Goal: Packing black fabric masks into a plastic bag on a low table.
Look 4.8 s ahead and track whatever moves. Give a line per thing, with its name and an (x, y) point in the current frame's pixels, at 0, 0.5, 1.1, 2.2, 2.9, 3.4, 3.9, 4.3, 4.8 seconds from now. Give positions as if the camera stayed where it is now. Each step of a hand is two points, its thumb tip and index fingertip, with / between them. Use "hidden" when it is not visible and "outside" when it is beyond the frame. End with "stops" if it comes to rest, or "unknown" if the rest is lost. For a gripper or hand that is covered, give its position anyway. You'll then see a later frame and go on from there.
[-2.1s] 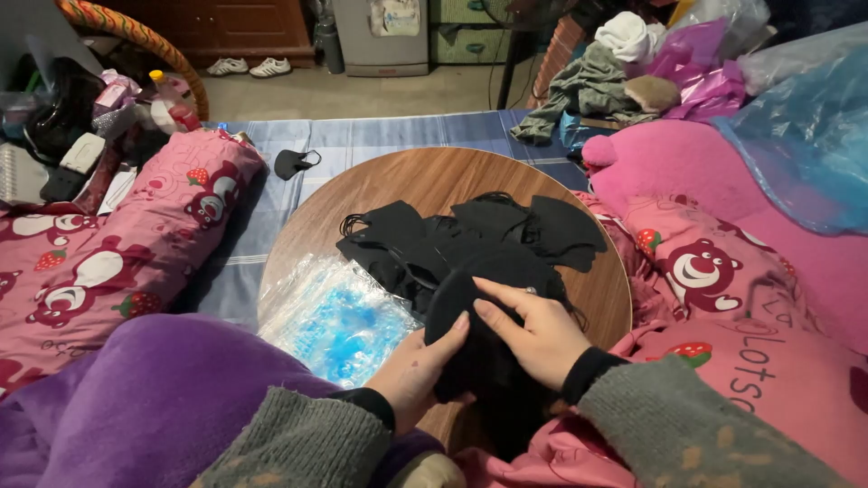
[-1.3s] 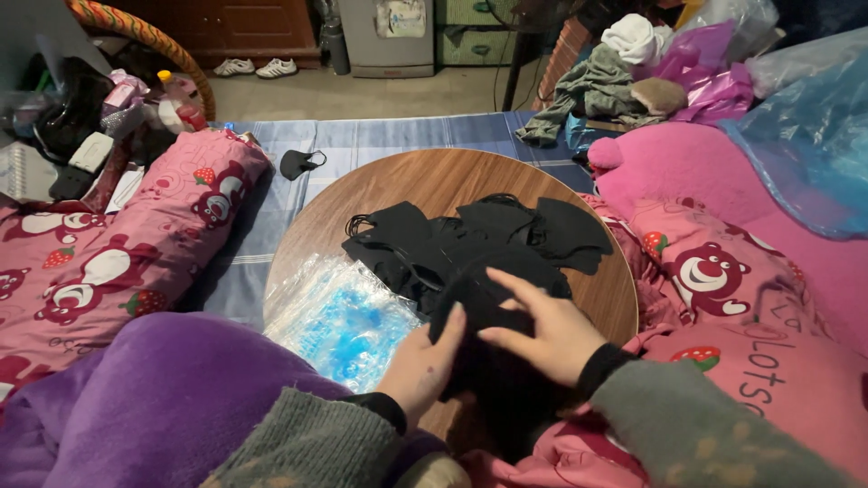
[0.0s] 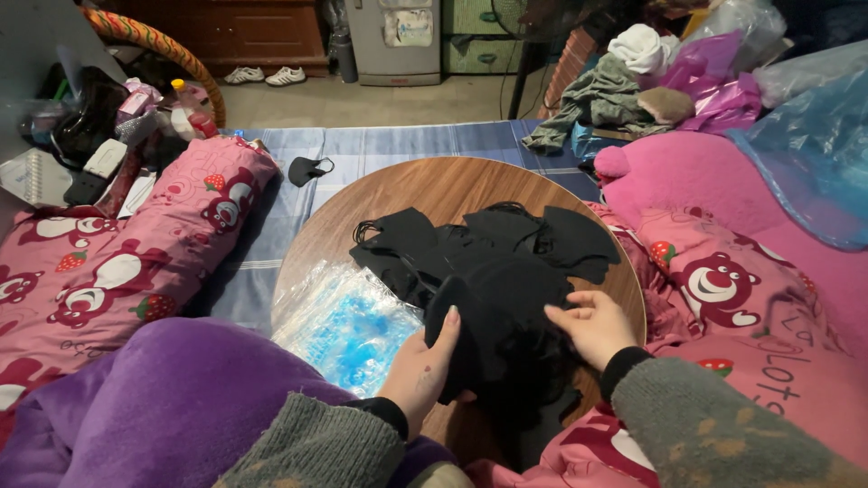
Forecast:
stack of black fabric masks: (468, 336) (470, 338) (470, 340) (464, 334) (480, 331) (492, 333) (476, 343) (476, 324) (435, 299)
black fabric mask: (526, 293) (526, 293) (528, 286) (533, 253) (493, 325) hidden hidden hidden hidden
left hand: (456, 305)/(478, 329) (461, 305)/(485, 339) (460, 307)/(482, 337) (450, 299)/(472, 318) (473, 305)/(495, 317) (483, 323)/(494, 337) (492, 327)/(486, 362) (469, 300)/(488, 324) (422, 269)/(449, 278)
right hand: (548, 309)/(567, 303) (524, 325)/(561, 296) (556, 302)/(563, 299) (563, 264)/(572, 249) (502, 325)/(500, 310) (505, 309)/(505, 271) (473, 336)/(456, 296) (490, 323)/(497, 258) (529, 284)/(563, 255)

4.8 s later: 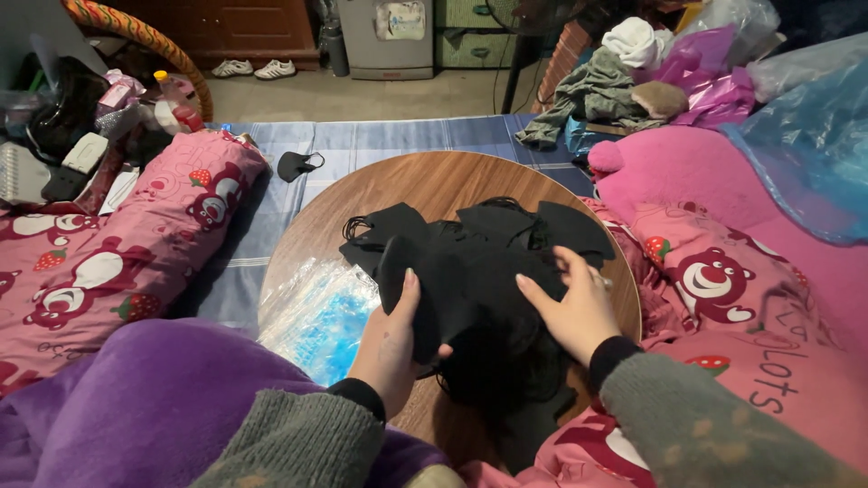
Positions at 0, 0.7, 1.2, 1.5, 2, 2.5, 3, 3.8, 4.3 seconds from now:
stack of black fabric masks: (425, 298) (443, 312) (445, 312) (447, 313) (448, 315) (448, 314) (445, 315) (441, 318) (457, 321)
black fabric mask: hidden (514, 281) (514, 281) (514, 281) (517, 276) (512, 278) (536, 236) (480, 323) (484, 314)
left hand: (412, 267)/(439, 276) (433, 284)/(457, 298) (438, 289)/(462, 310) (439, 288)/(463, 310) (442, 290)/(463, 307) (441, 290)/(461, 311) (440, 291)/(459, 302) (446, 290)/(470, 303) (439, 284)/(479, 301)
right hand: (521, 281)/(556, 251) (525, 303)/(552, 276) (526, 296)/(549, 275) (514, 318)/(547, 292) (529, 307)/(537, 290) (543, 282)/(545, 285) (574, 234)/(581, 215) (492, 309)/(490, 285) (502, 285)/(497, 269)

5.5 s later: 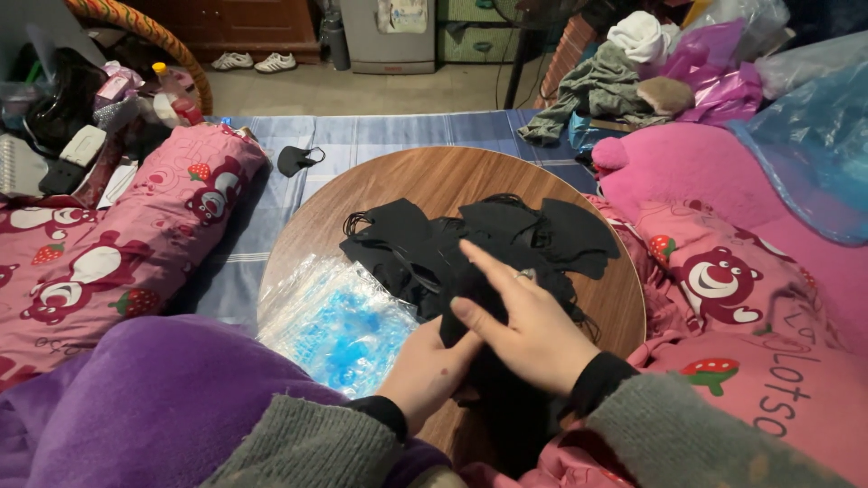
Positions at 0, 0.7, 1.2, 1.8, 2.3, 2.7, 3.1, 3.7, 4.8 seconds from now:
stack of black fabric masks: (475, 319) (477, 320) (451, 300) (445, 298) (457, 303) (460, 310) (460, 311) (457, 313) (448, 297)
black fabric mask: hidden hidden hidden hidden (513, 272) (513, 272) (514, 272) (513, 261) (479, 298)
left hand: (490, 317)/(489, 341) (491, 321)/(483, 353) (445, 278)/(459, 313) (439, 276)/(462, 291) (455, 285)/(472, 314) (459, 290)/(473, 320) (458, 291)/(473, 320) (455, 290)/(470, 320) (431, 269)/(475, 282)
right hand: (461, 303)/(465, 245) (473, 288)/(469, 276) (493, 308)/(490, 272) (517, 309)/(551, 272) (519, 299)/(543, 271) (522, 313)/(518, 294) (511, 299)/(539, 260) (513, 277)/(536, 258) (491, 285)/(488, 263)

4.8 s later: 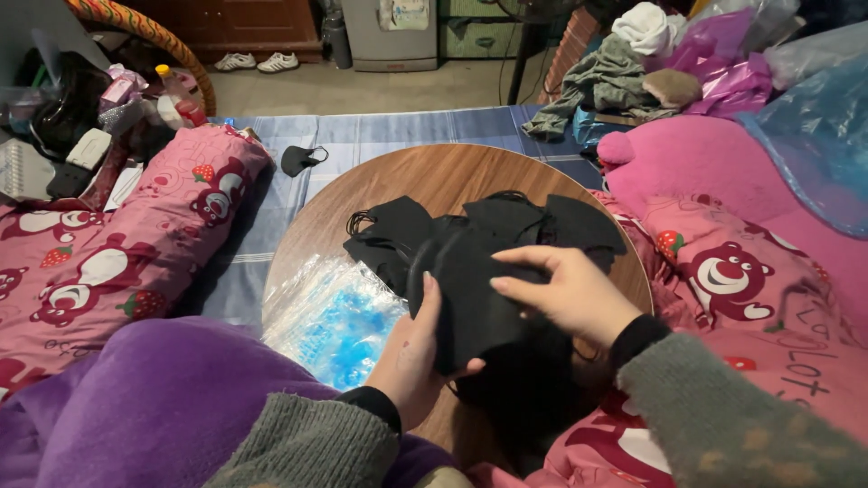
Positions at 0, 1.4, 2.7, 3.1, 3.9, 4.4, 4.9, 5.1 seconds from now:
stack of black fabric masks: (450, 298) (469, 321) (458, 304) (460, 305) (463, 307) (459, 303) (443, 301) (449, 294)
black fabric mask: hidden hidden (517, 270) (520, 272) (509, 271) (536, 234) (507, 273) (493, 297)
left hand: (432, 271)/(477, 283) (478, 330)/(470, 348) (463, 294)/(477, 315) (469, 296)/(472, 332) (466, 293)/(473, 328) (462, 291)/(471, 320) (455, 284)/(474, 299) (467, 287)/(486, 297)
right hand: (494, 285)/(490, 263) (451, 299)/(449, 284) (509, 281)/(548, 249) (524, 264)/(539, 252) (520, 249)/(525, 255) (582, 183)/(581, 188) (521, 221)/(508, 219) (492, 236)/(494, 241)

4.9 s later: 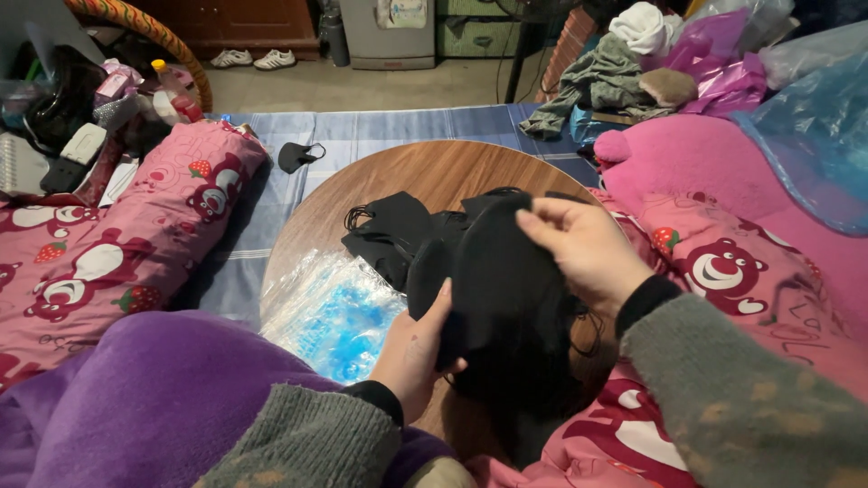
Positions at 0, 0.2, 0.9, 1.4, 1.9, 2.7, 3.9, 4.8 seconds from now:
stack of black fabric masks: (441, 296) (447, 288) (474, 296) (468, 300) (463, 297) (460, 284) (515, 285) (462, 338)
black fabric mask: (505, 268) (490, 292) hidden hidden hidden hidden hidden hidden
clear plastic bag: hidden hidden hidden hidden hidden (339, 319) (361, 315) (455, 268)
left hand: (453, 278)/(472, 294) (464, 282)/(483, 292) (470, 283)/(487, 293) (479, 291)/(481, 312) (471, 284)/(481, 303) (449, 266)/(464, 271) (393, 370)/(366, 364) (450, 330)/(445, 310)
right hand: (518, 217)/(506, 215) (490, 232)/(491, 236) (473, 252)/(471, 232) (451, 269)/(449, 218) (433, 295)/(423, 237) (518, 292)/(507, 246) (528, 251)/(523, 262) (466, 301)/(454, 305)

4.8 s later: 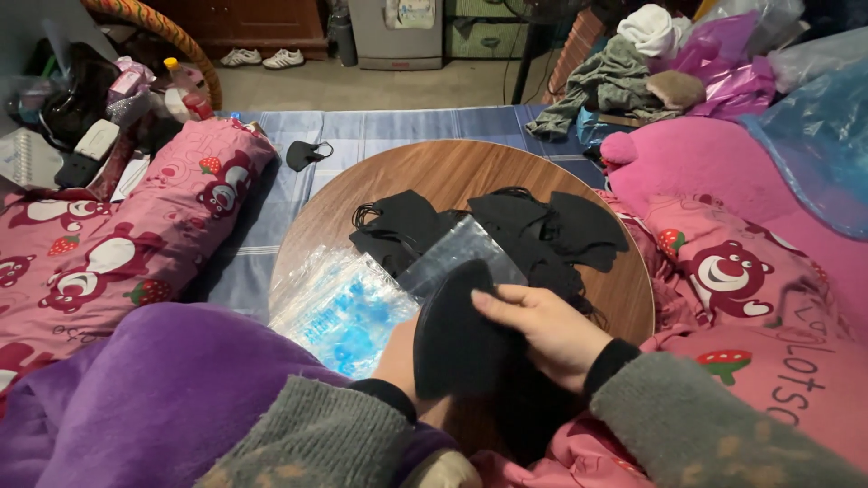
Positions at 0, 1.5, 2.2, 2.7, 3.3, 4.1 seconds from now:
stack of black fabric masks: (464, 332) (507, 313) (515, 313) (525, 313) (493, 277) (488, 291)
clear plastic bag: (458, 264) (454, 280) (463, 270) (476, 263) (443, 223) (481, 248)
left hand: (453, 325)/(447, 305) (422, 265)/(399, 229) (408, 243)/(401, 240) (408, 243)/(422, 254) (408, 231)/(426, 226) (458, 260)/(469, 241)
right hand: (468, 296)/(457, 300) (503, 281)/(504, 290) (505, 282)/(506, 287) (517, 283)/(520, 286) (517, 278)/(508, 263) (493, 292)/(487, 283)

